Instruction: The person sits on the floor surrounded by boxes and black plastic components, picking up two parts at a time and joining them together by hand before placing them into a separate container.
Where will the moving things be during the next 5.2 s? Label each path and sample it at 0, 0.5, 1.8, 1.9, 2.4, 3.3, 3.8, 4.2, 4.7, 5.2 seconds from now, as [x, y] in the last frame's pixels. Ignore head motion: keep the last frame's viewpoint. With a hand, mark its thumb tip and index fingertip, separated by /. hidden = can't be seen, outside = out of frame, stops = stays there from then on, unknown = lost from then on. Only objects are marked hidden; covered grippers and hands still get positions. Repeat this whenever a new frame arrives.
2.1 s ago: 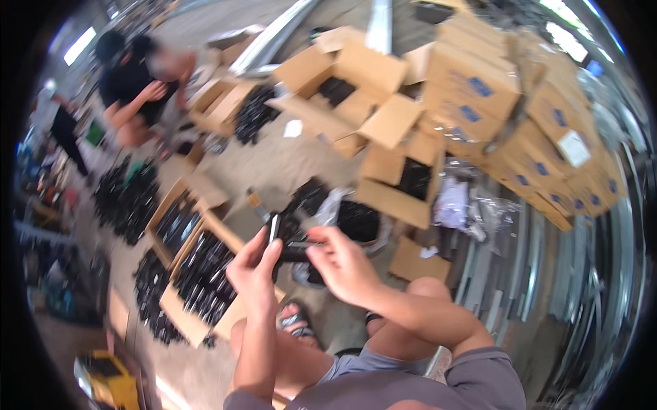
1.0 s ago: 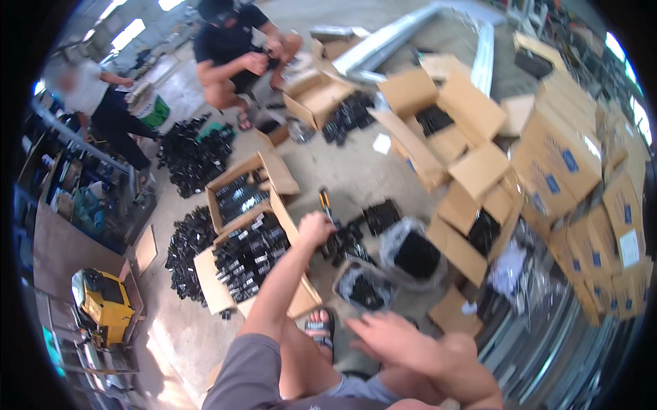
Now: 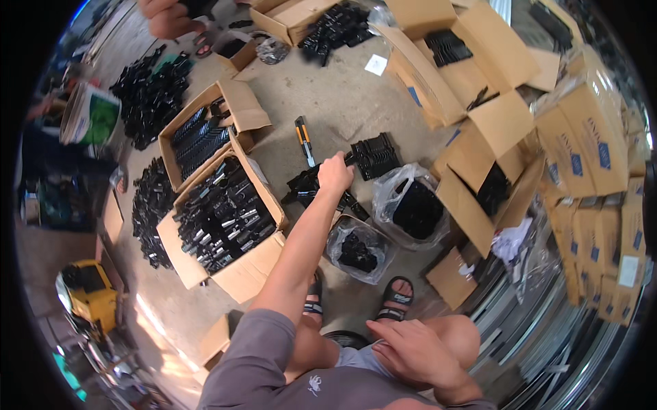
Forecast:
black metal hinge leaf: [359, 160] [360, 161] hidden hidden [409, 301] [421, 269] [413, 245] [417, 244] [397, 247] [389, 241]
black metal hinge leaf: hidden hidden hidden hidden [426, 319] [451, 284] [442, 243] [456, 246] [441, 254] [432, 252]
left hand: [354, 168]/[345, 159] [374, 172]/[362, 168] [383, 318]/[390, 295] [387, 323]/[395, 299] [432, 297]/[426, 249] [428, 280]/[424, 279] [409, 253]/[413, 228] [424, 276]/[428, 258] [417, 283]/[419, 254] [412, 274]/[413, 247]
right hand: [381, 347]/[377, 323] [392, 335]/[390, 294] [500, 186]/[502, 188] [504, 182]/[507, 185] [445, 301]/[451, 296] [466, 248]/[450, 245] [463, 237]/[451, 226] [486, 246]/[474, 227] [472, 254]/[463, 234] [458, 248]/[453, 232]

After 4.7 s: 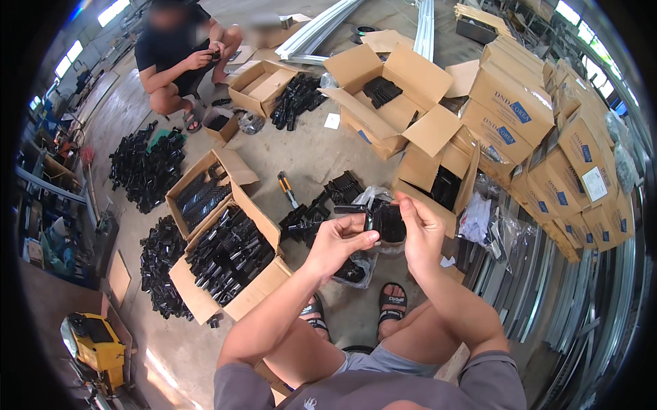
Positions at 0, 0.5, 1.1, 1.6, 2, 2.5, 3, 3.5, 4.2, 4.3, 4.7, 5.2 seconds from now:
black metal hinge leaf: [353, 211] [349, 213] [332, 211] [297, 241] [308, 247] [323, 231] [330, 242] [325, 245] [322, 223] [318, 221] [314, 211] [313, 208]
black metal hinge leaf: [386, 210] [381, 213] [359, 214] [312, 249] [322, 251] [337, 243] [341, 254] [338, 255] [344, 246] [344, 243] [340, 227] [345, 225]
small black plastic bushing: hidden hidden hidden hidden hidden [363, 218] [330, 242] [327, 244] hidden hidden hidden hidden
left hand: [376, 234]/[375, 221] [374, 233]/[372, 221] [346, 232]/[337, 222] [301, 259]/[290, 247] [310, 259]/[304, 247] [326, 250]/[319, 223] [332, 255]/[318, 229] [332, 258]/[318, 233] [331, 258]/[316, 235] [329, 256]/[314, 233] [326, 240]/[317, 225] [327, 238]/[318, 228]
right hand: [405, 200]/[398, 194] [396, 202]/[392, 197] [403, 191]/[392, 188] [390, 230]/[389, 229] [368, 223]/[371, 220] [366, 220]/[366, 214] [336, 242]/[335, 237] [336, 246]/[337, 241] [351, 231]/[351, 215] [351, 229]/[353, 205] [342, 232]/[339, 222] [347, 229]/[344, 219]

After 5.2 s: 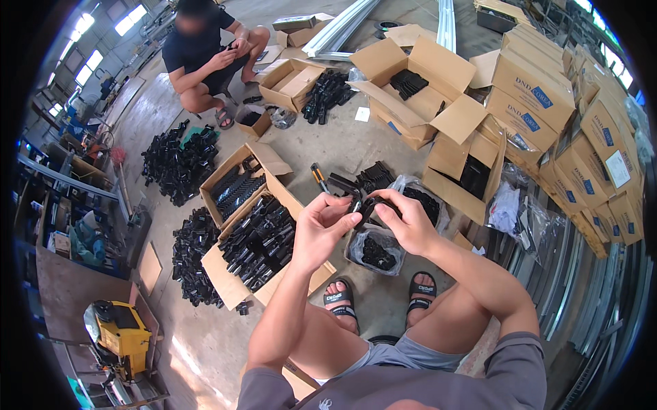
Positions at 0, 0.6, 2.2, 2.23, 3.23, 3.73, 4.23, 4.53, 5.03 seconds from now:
black metal hinge leaf: [345, 187] [348, 187] [293, 180] [297, 178] [300, 176] [334, 173] stops
black metal hinge leaf: [376, 204] [374, 202] [323, 170] [327, 168] [335, 164] [377, 165] [380, 167] stops
small black insert piece: hidden hidden hidden hidden [358, 194] [363, 179] [366, 182] [374, 183] [369, 185]
left hand: [358, 216]/[350, 206] [359, 216]/[352, 205] [307, 191]/[309, 185] [306, 191]/[308, 185] [314, 189]/[311, 180] [358, 193]/[347, 181] [362, 197]/[349, 184] stops
right hand: [377, 207]/[375, 199] [376, 206]/[373, 201] [385, 257]/[385, 254] [385, 258]/[385, 254] [360, 194]/[360, 192] [370, 179]/[369, 171] [373, 182]/[372, 175] [380, 184]/[378, 176] [373, 186]/[373, 180]

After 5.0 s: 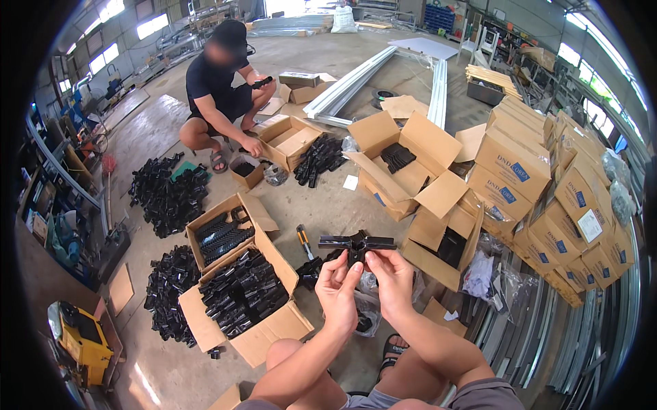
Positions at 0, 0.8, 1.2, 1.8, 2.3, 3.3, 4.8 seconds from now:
black metal hinge leaf: [338, 243] [349, 244] [352, 246] [355, 245] [354, 242] [355, 248] [342, 248]
black metal hinge leaf: [378, 243] [390, 246] [391, 247] [391, 246] [392, 246] [392, 253] [371, 256]
small black insert piece: [364, 255] [377, 258] [378, 259] [380, 259] [380, 258] [379, 263] hidden
left hand: [359, 267]/[347, 254] [367, 269]/[357, 259] [372, 269]/[360, 255] [373, 268]/[363, 255] [373, 267]/[363, 254] [372, 274]/[362, 259] [348, 271]/[341, 256]
right hand: [368, 256]/[368, 250] [381, 262]/[381, 254] [384, 262]/[382, 256] [386, 258]/[384, 253] [387, 258]/[384, 254] [386, 263]/[384, 258] [368, 257]/[370, 238]

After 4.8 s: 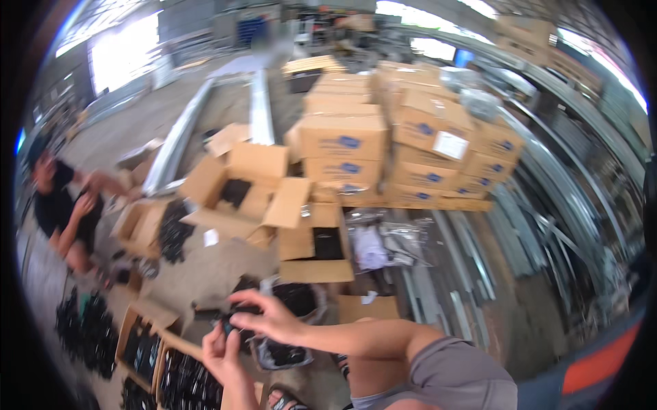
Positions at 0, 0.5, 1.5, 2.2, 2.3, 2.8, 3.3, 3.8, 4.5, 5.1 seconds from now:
black metal hinge leaf: [218, 318] hidden hidden hidden hidden hidden hidden hidden [241, 365] [248, 348]
black metal hinge leaf: [244, 312] hidden hidden hidden hidden hidden hidden hidden [243, 346] [270, 350]
left hand: [236, 335]/[223, 325] [255, 343]/[246, 328] [277, 309]/[270, 299] [284, 317]/[276, 310] [282, 313]/[275, 306] [288, 294]/[287, 294] [287, 275]/[296, 283] [274, 275]/[300, 272] [224, 353]/[242, 348] [256, 354]/[253, 338]
right hand: [238, 318]/[232, 297] [246, 333]/[249, 321] [304, 273]/[307, 280] [307, 281]/[312, 281] [303, 284]/[309, 285] [313, 276]/[316, 279] [315, 263]/[319, 267] [289, 286]/[291, 273] [252, 358]/[250, 339] [262, 339]/[261, 328]

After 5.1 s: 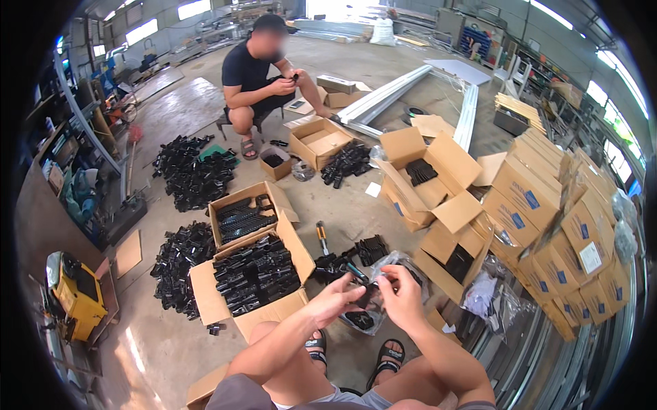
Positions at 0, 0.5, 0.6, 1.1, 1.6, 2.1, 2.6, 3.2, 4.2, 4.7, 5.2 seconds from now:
black metal hinge leaf: [359, 279] [362, 272] [361, 275] [362, 265] [352, 260] [346, 258] [345, 259] [352, 259] [353, 259] [354, 264] [365, 275]
black metal hinge leaf: [376, 292] [388, 274] [389, 275] [387, 258] [376, 258] [376, 259] [381, 263] [381, 262] [386, 266] [385, 276] [387, 278]
left hand: [364, 287]/[368, 275] [370, 278]/[380, 279] [374, 282]/[381, 284] [373, 281]/[369, 279] [366, 280]/[363, 276] [360, 281]/[357, 278] [358, 283]/[359, 273] [366, 281]/[368, 271] [367, 284]/[369, 271] [363, 293]/[367, 281] [374, 294]/[375, 278]
right hand: [381, 279]/[384, 272] [387, 263]/[388, 261] [388, 262]/[389, 261] [384, 270]/[388, 265] [371, 269]/[372, 269] [369, 275]/[369, 260] [373, 272]/[376, 258] [375, 271]/[375, 266] [380, 268]/[386, 250] [377, 280]/[379, 262] [382, 276]/[385, 270]

